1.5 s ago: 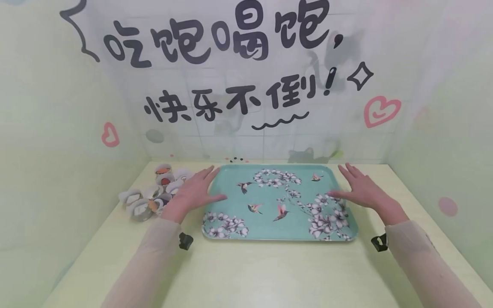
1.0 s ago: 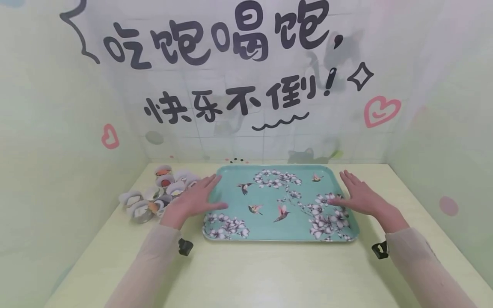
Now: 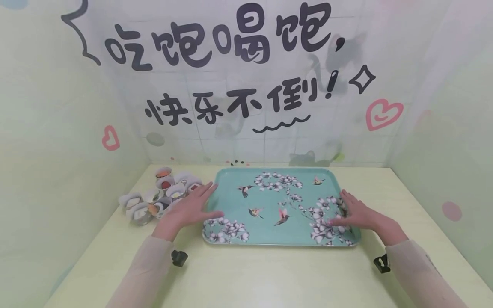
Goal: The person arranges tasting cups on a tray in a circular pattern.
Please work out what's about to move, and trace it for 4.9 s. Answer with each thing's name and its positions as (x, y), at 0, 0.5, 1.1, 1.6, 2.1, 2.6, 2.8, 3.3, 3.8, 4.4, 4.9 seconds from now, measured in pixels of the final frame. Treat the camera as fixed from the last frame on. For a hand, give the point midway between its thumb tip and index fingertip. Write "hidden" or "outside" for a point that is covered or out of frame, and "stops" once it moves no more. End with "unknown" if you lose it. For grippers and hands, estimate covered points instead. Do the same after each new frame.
left hand: (213, 199) (212, 198) (207, 195) (200, 186) (194, 180) (174, 178) (156, 177) (124, 185) (109, 194) (118, 198) (120, 200)
right hand: (328, 207) (327, 212) (326, 215) (326, 219) (326, 220) stops

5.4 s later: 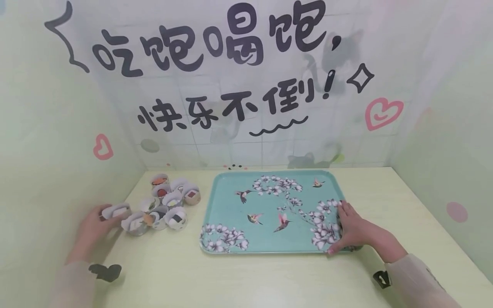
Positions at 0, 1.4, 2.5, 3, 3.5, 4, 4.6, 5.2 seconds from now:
small paper cup with white sushi piece: (116, 213) (160, 187) (212, 175) (231, 171) (248, 169) (261, 171) (267, 174) (270, 174)
left hand: (112, 210) (156, 183) (207, 172) (224, 168) (243, 167) (254, 169) (262, 171) (263, 172)

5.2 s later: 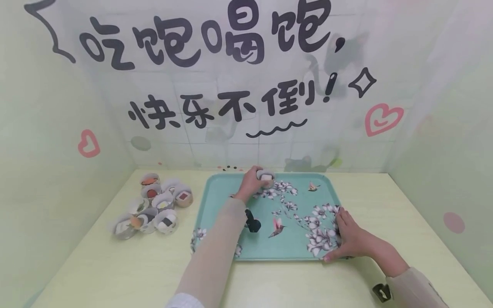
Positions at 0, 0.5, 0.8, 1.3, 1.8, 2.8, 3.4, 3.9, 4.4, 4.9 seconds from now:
left hand: (258, 175) (258, 172) (257, 171) (254, 170) (252, 172) (250, 176) (221, 187) (186, 195) (153, 201) (128, 206)

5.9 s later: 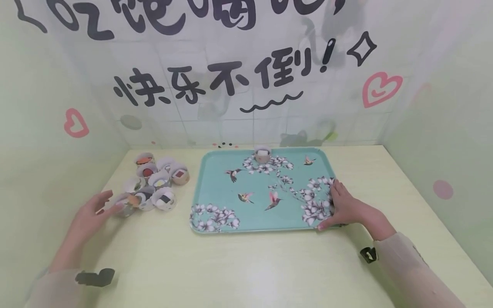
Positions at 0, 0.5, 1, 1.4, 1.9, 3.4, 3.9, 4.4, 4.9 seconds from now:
small paper cup with white sushi piece: (123, 205) (119, 204) (118, 204) (116, 204) (113, 199) (124, 177) (136, 170) (151, 165) (163, 162)
left hand: (112, 197) (115, 200) (114, 202) (111, 201) (109, 197) (119, 172) (132, 166) (146, 161) (158, 158)

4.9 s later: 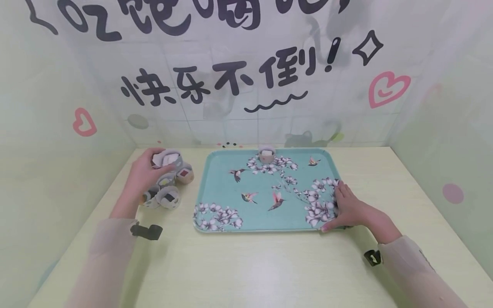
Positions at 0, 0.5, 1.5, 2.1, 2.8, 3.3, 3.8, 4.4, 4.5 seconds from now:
small paper cup with white sushi piece: (167, 160) (184, 157) (219, 153) (242, 152) (266, 151) (275, 152) (281, 158) (282, 166) (283, 166)
left hand: (163, 157) (179, 155) (215, 151) (237, 150) (262, 150) (269, 151) (275, 157) stops

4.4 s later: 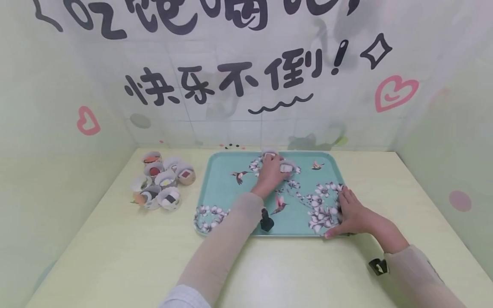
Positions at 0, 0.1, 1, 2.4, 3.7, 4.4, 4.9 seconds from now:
left hand: (280, 165) (279, 162) (263, 157) (165, 180) (158, 201) (164, 199) (164, 197)

